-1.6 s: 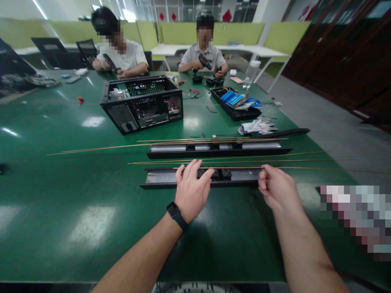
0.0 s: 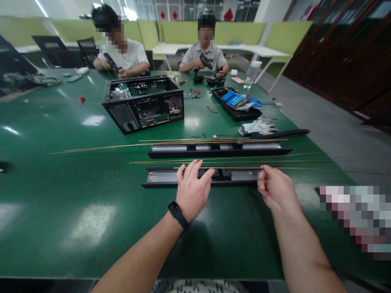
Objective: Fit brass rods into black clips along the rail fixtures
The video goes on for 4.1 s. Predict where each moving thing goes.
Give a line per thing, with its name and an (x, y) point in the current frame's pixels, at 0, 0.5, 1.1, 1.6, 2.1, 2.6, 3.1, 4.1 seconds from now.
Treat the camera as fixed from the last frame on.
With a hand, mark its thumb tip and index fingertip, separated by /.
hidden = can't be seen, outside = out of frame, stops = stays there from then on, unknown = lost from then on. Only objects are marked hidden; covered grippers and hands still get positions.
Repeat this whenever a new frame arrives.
right hand: (262, 164)/(264, 169) (255, 164)/(257, 169) (263, 166)/(265, 169) (266, 165)/(268, 169) (270, 163)/(274, 170) (269, 166)/(269, 168) (262, 164)/(261, 166) (269, 163)/(271, 169)

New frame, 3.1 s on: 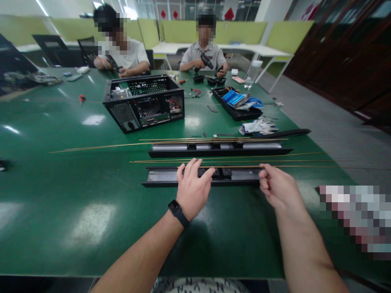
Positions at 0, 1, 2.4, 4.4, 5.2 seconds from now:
right hand: (263, 164)/(262, 166) (270, 163)/(272, 168) (267, 166)/(267, 166) unknown

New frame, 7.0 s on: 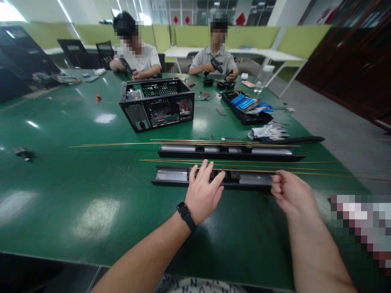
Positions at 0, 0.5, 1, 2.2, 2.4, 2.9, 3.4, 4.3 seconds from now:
long thin brass rod: (288, 173) (287, 172) (284, 173) (258, 172) (248, 172) (234, 171) (227, 170) (218, 169)
right hand: (276, 170)/(280, 174) (274, 171)/(278, 175) (268, 170)/(268, 171) (262, 169)/(260, 172) (263, 168)/(261, 172) (266, 169)/(263, 172) (269, 170)/(265, 171) (263, 170)/(259, 171)

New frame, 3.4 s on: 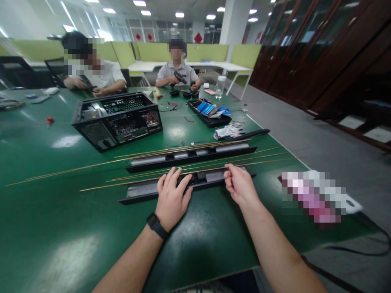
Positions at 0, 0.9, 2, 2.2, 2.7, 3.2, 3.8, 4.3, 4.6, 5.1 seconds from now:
long thin brass rod: (195, 172) (187, 173) (174, 176) (172, 177) (171, 177) (169, 176) (167, 177) stops
right hand: (228, 164)/(225, 166) (223, 165)/(220, 167) (225, 162)/(224, 166) (221, 164)/(220, 167) (223, 164)/(222, 166) (220, 164)/(217, 167) (222, 164)/(220, 166) (223, 164)/(221, 167) (223, 163)/(220, 167) (220, 164)/(217, 167)

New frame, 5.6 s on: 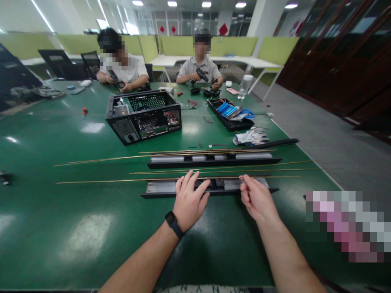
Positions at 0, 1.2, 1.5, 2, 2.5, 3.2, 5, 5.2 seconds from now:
long thin brass rod: (182, 178) (175, 181) (175, 180) (170, 180) (167, 181) (164, 181) (159, 182) (159, 182)
right hand: (243, 173)/(241, 177) (243, 174)/(239, 177) (243, 174)/(240, 177) (237, 175)/(233, 177) (235, 175)/(231, 178) (241, 175)/(237, 178) (301, 139)/(288, 143) (297, 141)/(285, 147)

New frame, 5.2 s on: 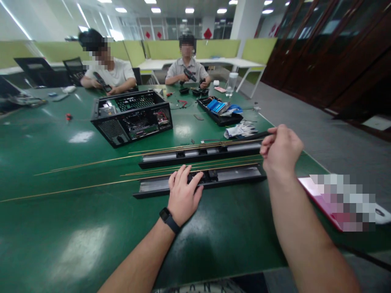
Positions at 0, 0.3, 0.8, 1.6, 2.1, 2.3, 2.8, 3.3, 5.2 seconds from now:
long thin brass rod: (151, 177) (151, 177) (147, 177) stops
right hand: (279, 124)/(270, 131) (249, 153)/(245, 158) (238, 164)/(236, 163) (224, 171)/(222, 165) (223, 171)/(221, 166) (225, 170)/(223, 165) (237, 162)/(236, 165) (228, 164)/(227, 167) (225, 167)/(227, 171)

